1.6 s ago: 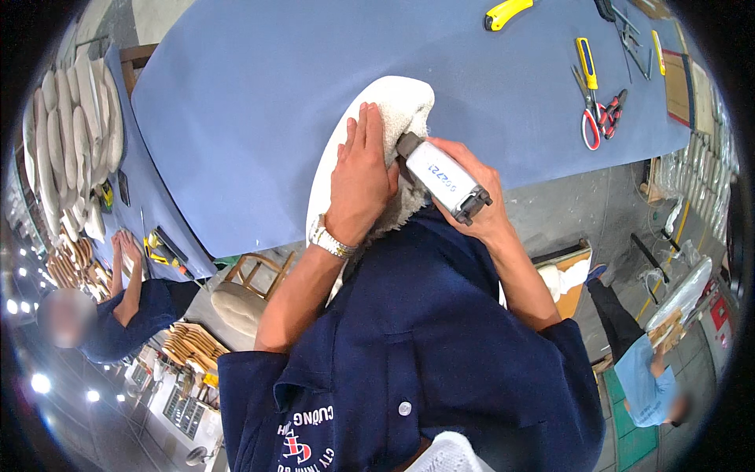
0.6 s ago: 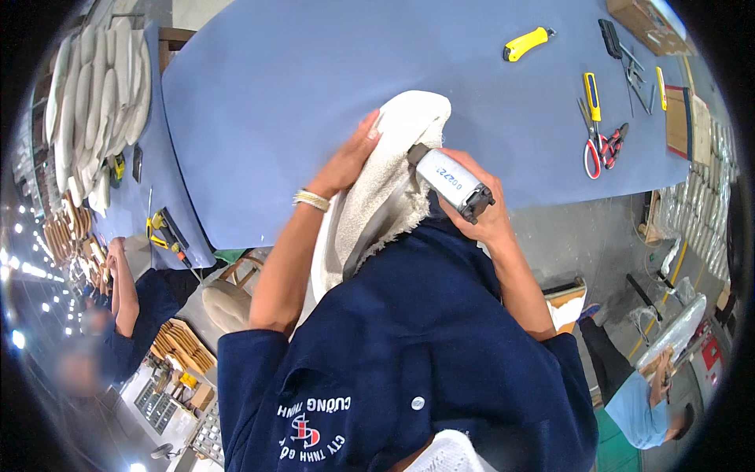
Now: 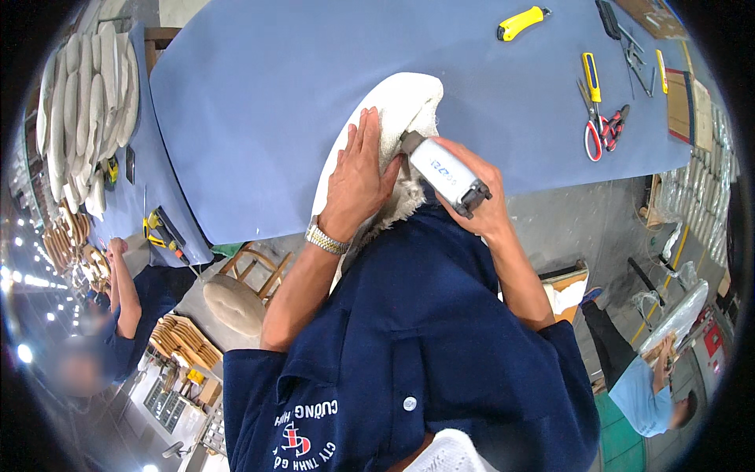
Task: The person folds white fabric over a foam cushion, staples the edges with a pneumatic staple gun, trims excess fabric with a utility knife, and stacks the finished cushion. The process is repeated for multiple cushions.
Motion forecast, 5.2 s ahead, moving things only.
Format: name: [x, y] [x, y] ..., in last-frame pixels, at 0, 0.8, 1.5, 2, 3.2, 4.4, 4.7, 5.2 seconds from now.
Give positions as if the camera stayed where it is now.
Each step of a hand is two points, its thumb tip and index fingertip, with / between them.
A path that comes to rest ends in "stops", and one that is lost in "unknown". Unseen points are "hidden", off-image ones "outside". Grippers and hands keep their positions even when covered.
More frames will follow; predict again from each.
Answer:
white fabric-covered cushion: [383, 147] [388, 144] [388, 146] [365, 171] [372, 145] [374, 146] [378, 145] [371, 176]
silver pneumatic staple gun: [446, 173] [441, 187] [435, 195] [425, 169] [424, 164] [419, 189] [420, 196] [419, 184]
left hand: [392, 161]/[370, 109] [388, 171]/[370, 113] [387, 172]/[372, 114] [340, 128]/[344, 108] [378, 169]/[342, 126] [374, 177]/[345, 126] [379, 179]/[350, 128] [345, 163]/[344, 135]
right hand: [432, 185]/[433, 140] [429, 198]/[427, 152] [424, 204]/[421, 158] [415, 184]/[408, 141] [416, 183]/[405, 141] [412, 202]/[399, 162] [411, 208]/[396, 168] [414, 200]/[395, 161]

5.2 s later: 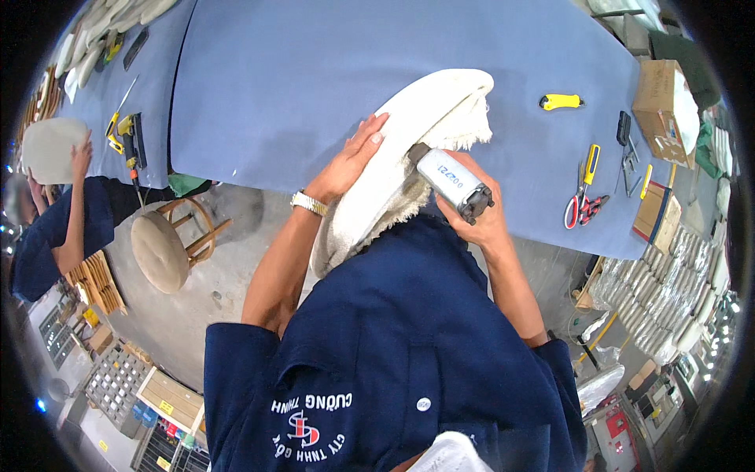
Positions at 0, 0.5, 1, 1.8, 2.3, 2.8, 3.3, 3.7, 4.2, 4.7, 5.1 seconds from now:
white fabric-covered cushion: [395, 159] [402, 138] [407, 137] [406, 140] [404, 145] [393, 153] [397, 140] stops
silver pneumatic staple gun: [452, 182] [453, 183] [453, 183] [447, 202] [444, 206] [437, 195] [434, 192] [435, 204] [429, 213] [423, 212] [414, 208]
left hand: [383, 136]/[384, 113] [399, 175]/[375, 126] [395, 178]/[375, 125] [395, 182]/[378, 128] [394, 181]/[377, 128] [390, 175]/[378, 115] [387, 189]/[363, 135] [386, 197]/[366, 140] [384, 197]/[366, 139] [383, 193]/[362, 136] [383, 191]/[366, 130]
right hand: [439, 194]/[442, 153] [440, 193]/[443, 155] [438, 194]/[438, 156] [438, 212]/[432, 172] [432, 216]/[429, 176] [423, 210]/[420, 168] [421, 204]/[418, 165] [426, 214]/[418, 173] [419, 220]/[413, 181] [412, 224]/[408, 183] [404, 220]/[399, 177]

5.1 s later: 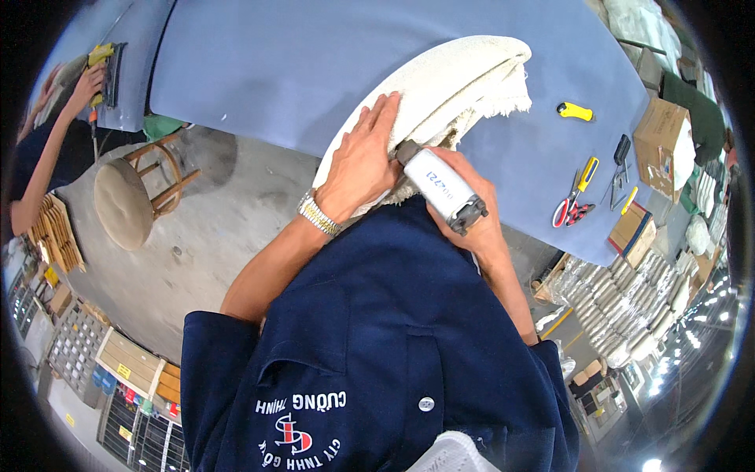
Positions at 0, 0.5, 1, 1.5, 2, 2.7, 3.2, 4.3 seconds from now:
white fabric-covered cushion: [425, 109] [410, 117] [417, 107] [417, 112] [415, 114] stops
silver pneumatic staple gun: [441, 185] [446, 167] [439, 170] [435, 187] [430, 196] [428, 204] [424, 196] [412, 209]
left hand: [399, 160]/[395, 93] [374, 119]/[381, 93] [391, 158]/[369, 102] [385, 165]/[367, 108] [385, 169]/[371, 109] [384, 176]/[377, 111] [382, 185]/[367, 112] [377, 183]/[366, 119]
right hand: [428, 196]/[431, 150] [429, 186]/[434, 144] [422, 189]/[430, 142] [418, 200]/[419, 151] [418, 207]/[419, 163] [417, 218]/[415, 169] [410, 207]/[414, 163] [400, 226]/[398, 175]

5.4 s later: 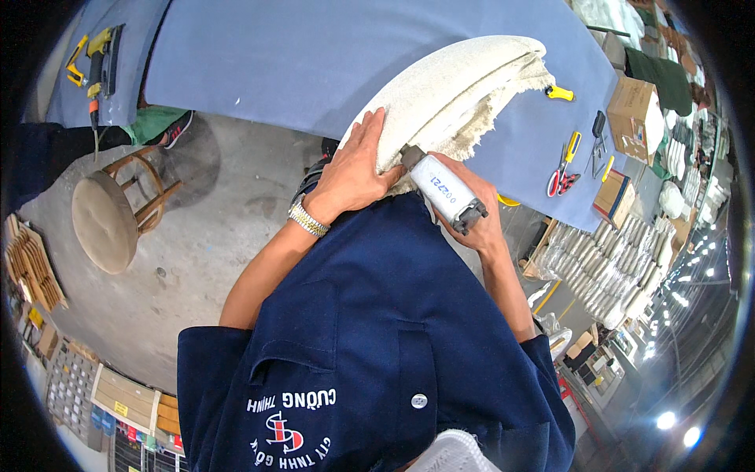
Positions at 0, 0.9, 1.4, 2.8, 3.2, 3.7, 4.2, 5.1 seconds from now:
white fabric-covered cushion: [439, 104] [437, 111] [436, 108] [433, 116] [434, 117] [440, 112] [447, 112] [480, 65]
silver pneumatic staple gun: [445, 189] [434, 204] [429, 201] [416, 215] [418, 217] [425, 213] [522, 128] [519, 135]
left hand: [397, 171]/[376, 108] [390, 181]/[382, 117] [390, 186]/[367, 122] [375, 188]/[367, 130] [377, 189]/[366, 129] [374, 181]/[355, 128] [397, 193]/[384, 143] [412, 157]/[390, 105]
right hand: [433, 200]/[431, 156] [424, 217]/[423, 173] [420, 212]/[420, 169] [405, 218]/[405, 180] [408, 224]/[407, 186] [422, 226]/[427, 180] [504, 124]/[519, 112] [447, 128]/[430, 114]

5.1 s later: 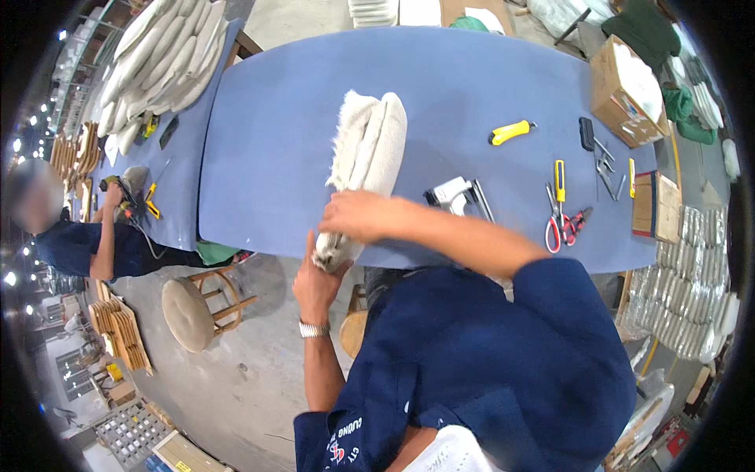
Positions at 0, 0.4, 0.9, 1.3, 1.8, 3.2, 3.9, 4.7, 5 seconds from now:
white fabric-covered cushion: [363, 165] [359, 167] [382, 158] [395, 146] [402, 144] [409, 145] [409, 150] stops
yellow utility knife: [511, 132] [511, 132] [508, 130] [507, 140] [502, 118] [431, 94] [430, 98] [435, 100] [437, 113]
left hand: [343, 259]/[303, 227] [365, 224]/[331, 197] [391, 164]/[350, 143] [405, 134]/[358, 109] [402, 84]/[385, 71] [394, 72]/[392, 82] stops
right hand: [341, 231]/[317, 226] [411, 300]/[395, 283] [495, 124]/[504, 112] [502, 133]/[514, 130] [494, 93]/[493, 96] [407, 80]/[422, 89] [406, 84]/[422, 91] [406, 87]/[422, 91] [411, 98]/[426, 103]

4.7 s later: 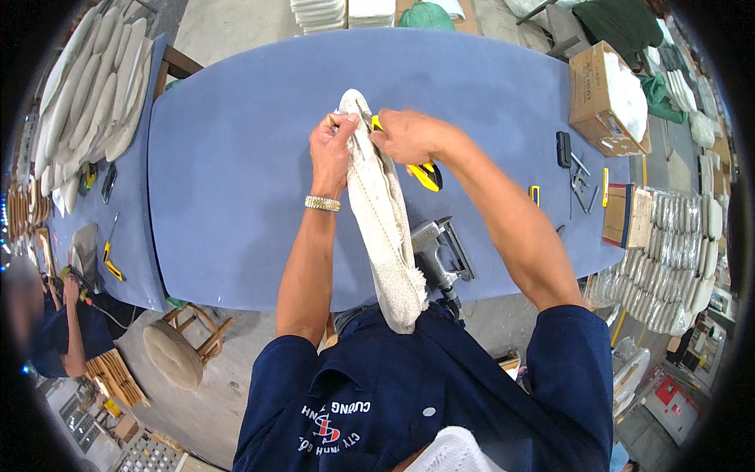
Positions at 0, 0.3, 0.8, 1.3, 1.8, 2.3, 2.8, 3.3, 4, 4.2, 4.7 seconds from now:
yellow utility knife: [407, 153] [410, 172] [417, 211] [405, 210] [407, 212] [412, 204] [416, 240] [416, 275] [421, 268] [421, 264] [428, 262]
left hand: [353, 118]/[351, 125] [351, 117]/[349, 123] [354, 137]/[350, 146] [372, 145]/[351, 150] [333, 104]/[352, 146] [352, 97]/[352, 136] [351, 99]/[342, 131] [364, 99]/[344, 123] [378, 192]/[367, 209] [370, 190]/[366, 206] [380, 190]/[373, 207]
right hand: [371, 136]/[388, 135] [379, 155]/[394, 151] [396, 194]/[406, 190] [388, 193]/[393, 194] [389, 189]/[395, 192] [386, 185]/[397, 186] [393, 220]/[405, 220] [400, 254]/[408, 251] [404, 244]/[412, 245] [404, 239]/[412, 238] [411, 238]/[419, 237]

